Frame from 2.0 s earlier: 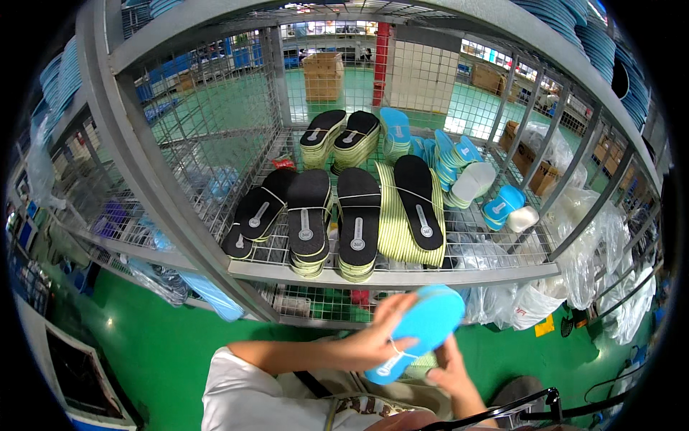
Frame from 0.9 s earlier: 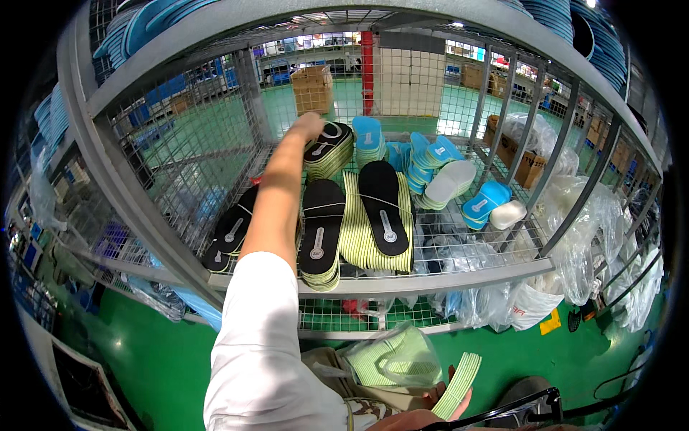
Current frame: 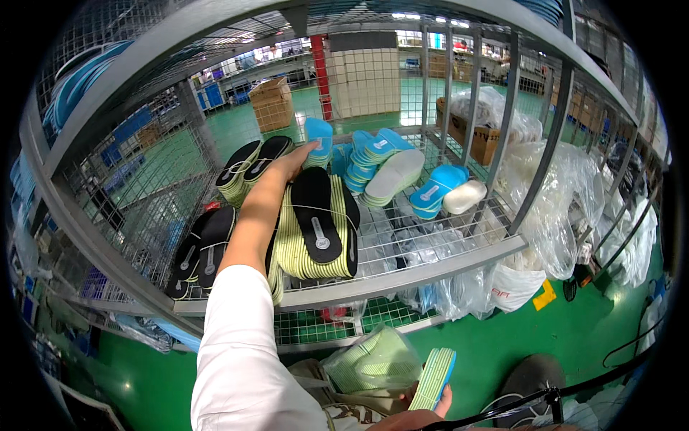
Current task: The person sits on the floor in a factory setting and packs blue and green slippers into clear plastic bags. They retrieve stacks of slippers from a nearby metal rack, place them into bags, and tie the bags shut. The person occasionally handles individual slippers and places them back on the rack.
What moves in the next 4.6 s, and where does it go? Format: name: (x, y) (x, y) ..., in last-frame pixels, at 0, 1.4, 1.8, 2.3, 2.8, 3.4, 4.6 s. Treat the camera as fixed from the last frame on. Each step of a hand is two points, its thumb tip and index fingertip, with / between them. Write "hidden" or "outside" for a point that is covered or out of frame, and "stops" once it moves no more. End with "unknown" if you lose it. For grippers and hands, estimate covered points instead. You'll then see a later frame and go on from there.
thin bundle of blue insoles: (434, 380) (420, 385) (418, 389) (441, 398) (425, 406) (418, 402) (418, 410)
tall stack of blue insoles: (318, 142) (282, 340) (305, 362) (376, 375) (387, 371) stops
clear plastic bag: (372, 363) (371, 370) (377, 379) (385, 385) (384, 388) (386, 388) (392, 391)
left hand: (319, 144)/(318, 154) (249, 356)/(270, 351) (288, 398)/(314, 382) (361, 392)/(370, 373) (375, 392)/(378, 368) (399, 430)/(411, 395) (403, 427)/(420, 410)
right hand: (451, 382)/(428, 368) (420, 378)/(424, 375) (415, 391)/(431, 379) (435, 397)/(455, 398) (418, 405)/(451, 405) (413, 408)/(451, 416) (411, 419)/(449, 406)

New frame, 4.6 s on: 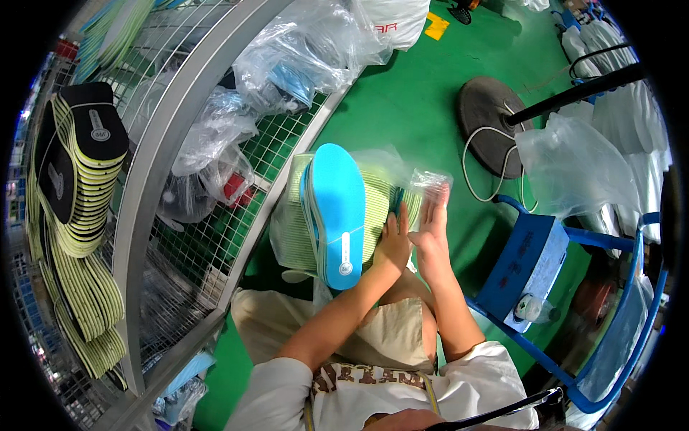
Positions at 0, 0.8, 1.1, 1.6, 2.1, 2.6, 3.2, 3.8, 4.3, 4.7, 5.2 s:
tall stack of blue insoles: (335, 215) (335, 215) (343, 207) (371, 49) (200, 30) stops
clear plastic bag: (361, 219) (346, 223) (340, 213) (340, 213) (341, 215) (342, 216) (352, 225) (353, 226) (369, 212) (386, 186) (402, 190)
thick stack of green and white insoles: (368, 213) (368, 213) (368, 213) (368, 213) (368, 213) (331, 214) (339, 224) (344, 228) (366, 211) (403, 210) (403, 220)
bagged stack of blue insoles: hidden hidden hidden hidden hidden hidden hidden (327, 278) (303, 254) (300, 251) (305, 244)
left hand: (408, 238)/(406, 209) (300, 286)/(290, 275) (336, 270)/(332, 245) (305, 295)/(286, 271) (336, 290)/(332, 274) (318, 305)/(319, 298) (332, 257)/(322, 244) (321, 262)/(312, 257) (319, 269)/(322, 268) (325, 278)/(325, 289) (318, 275)/(310, 281)
right hand: (414, 237)/(439, 187) (383, 227)/(399, 194) (350, 202)/(346, 201) (458, 54)/(377, 43) (369, 18)/(342, 34) (349, 181)/(356, 156) (348, 183)/(371, 169) (369, 197)/(381, 182) (366, 167)/(384, 165) (378, 174)/(367, 188) (384, 170)/(370, 185)

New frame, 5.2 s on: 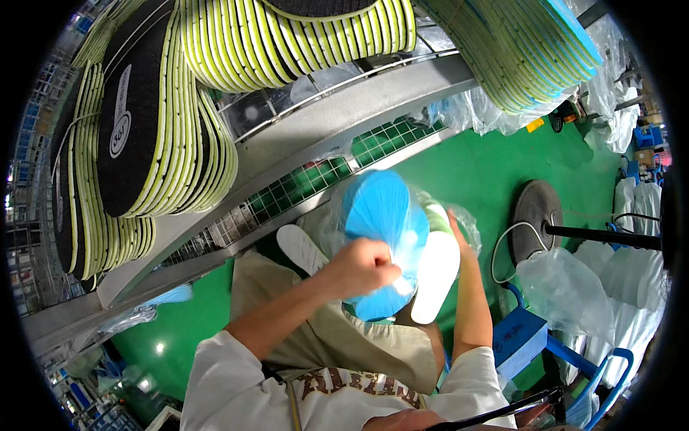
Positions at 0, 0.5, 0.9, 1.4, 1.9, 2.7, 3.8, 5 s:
clear plastic bag: (447, 237) (426, 234) (408, 240) (382, 249) (378, 244) (378, 248) (375, 255) (402, 246)
thick stack of green and white insoles: (435, 262) (434, 274) (450, 271) (380, 232) (375, 233) (375, 239) (391, 265) (391, 265)
bagged stack of blue insoles: (377, 239) (368, 278) (374, 278) (253, 190) (254, 211) (238, 211) stops
left hand: (391, 274)/(375, 276) (352, 366)/(343, 356) (314, 302)/(293, 291) (142, 196)/(145, 185) (159, 202)/(156, 197) (367, 293)/(363, 279) (313, 291)/(308, 284) (331, 258)/(318, 253)
right hand: (449, 213)/(427, 218) (440, 229)/(425, 228) (435, 229)/(420, 230) (422, 222)/(440, 210) (372, 253)/(372, 246) (351, 215)/(359, 173) (438, 263)/(456, 250) (498, 256)/(497, 263)

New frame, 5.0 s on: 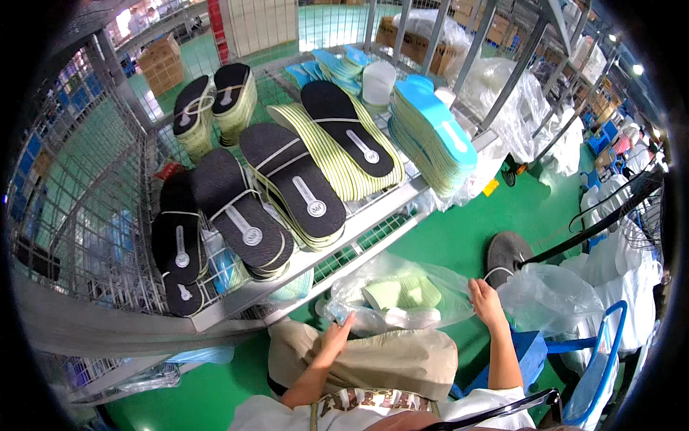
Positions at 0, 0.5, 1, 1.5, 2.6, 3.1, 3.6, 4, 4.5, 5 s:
tall stack of blue insoles: (433, 135) (429, 124) (476, 269) (382, 303) (371, 271) stops
clear plastic bag: (401, 294) (394, 287) (386, 288) (393, 290) (392, 290) (384, 290) (392, 294) (392, 295) (399, 290) (404, 293)
grey-backed insole stack: (378, 85) (378, 85) (378, 85) (378, 85) (378, 85) (373, 76) (441, 84) (371, 281) (388, 294) (391, 309)
loose blue and white insole: (336, 311) (337, 295) (328, 309) (335, 302) (309, 302) (325, 314) (315, 321) (323, 299) (322, 277) (350, 284)
left hand: (347, 316)/(334, 317) (342, 314)/(331, 306) (338, 305)/(337, 304) (331, 300)/(340, 302) (327, 315)/(324, 311) (332, 325)/(335, 324) (302, 324)/(309, 327) (301, 298)/(306, 295) (306, 284)/(311, 280) (355, 280)/(354, 289)
right hand: (471, 279)/(473, 286) (453, 133)/(437, 146) (455, 324)/(444, 290) (421, 298)/(409, 277) (402, 291)/(393, 279) (352, 85)/(376, 90) (431, 128)/(432, 109) (404, 287)/(393, 272) (412, 301)/(399, 287) (408, 295)/(401, 291)

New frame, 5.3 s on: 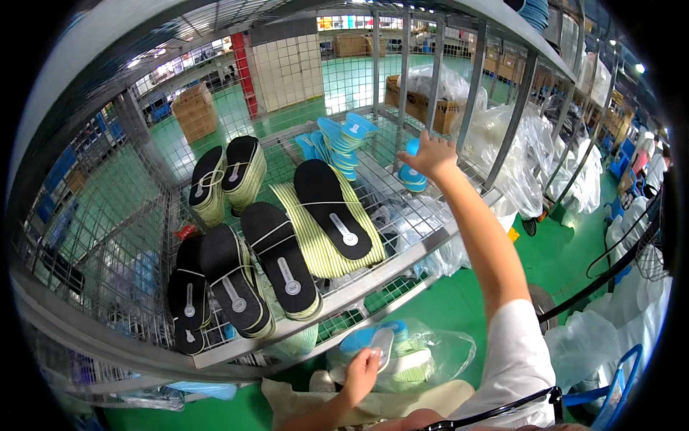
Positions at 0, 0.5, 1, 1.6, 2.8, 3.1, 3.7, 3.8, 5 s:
clear plastic bag: (407, 353) (406, 355) (407, 352) (406, 356) (418, 355) (416, 356) (419, 356) (421, 356) (397, 347)
small bundle of blue insoles: (413, 169) (424, 169) (425, 360) (406, 371) stops
loose blue and white insole: (380, 348) (363, 342) (357, 346) (353, 350) (368, 345) (365, 346) (369, 345) stops
left hand: (378, 354)/(377, 356) (359, 343)/(360, 354) (332, 348)/(334, 351) (342, 352)/(345, 354) (352, 354)/(355, 337) (349, 353)/(355, 338) (362, 344)/(361, 350) (363, 344)/(361, 350) (373, 334)/(373, 338)
right hand: (401, 160)/(422, 140) (413, 176)/(425, 164) (418, 371)/(418, 337) (517, 301)/(476, 276) (646, 317)/(639, 322) (645, 325)/(644, 324) (632, 338)/(635, 328) (633, 341)/(634, 325) (334, 138)/(339, 142)

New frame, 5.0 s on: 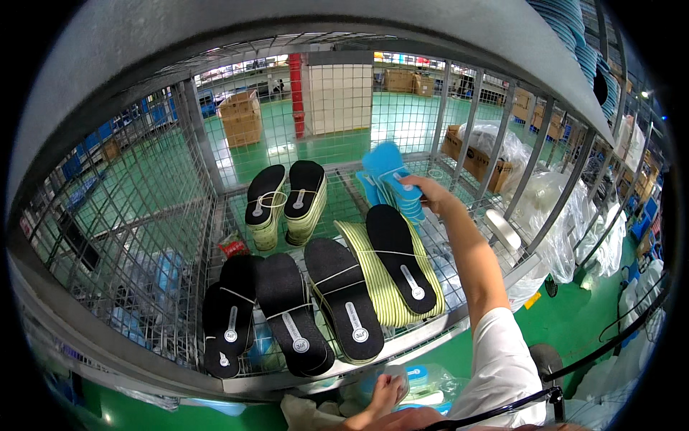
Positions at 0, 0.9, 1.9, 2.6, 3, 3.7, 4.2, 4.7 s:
fanned stack of blue insoles: (392, 181) (395, 183) (494, 373) (411, 414) (410, 416) (406, 422) (403, 404) (421, 396)
loose blue and white insole: (396, 381) (398, 374) (371, 385) stops
left hand: (399, 375)/(397, 379) (413, 374)/(410, 379) (353, 381)/(352, 381) (333, 390)/(335, 391) (337, 387)/(341, 389) (338, 384)/(338, 386) (342, 389)/(340, 392) (341, 392)/(336, 393)
right hand: (402, 180)/(403, 184) (413, 175)/(404, 180) (506, 413)/(503, 367) (430, 403)/(410, 388) (431, 427)/(423, 399) outside (420, 417)/(422, 386) (395, 405)/(411, 375)

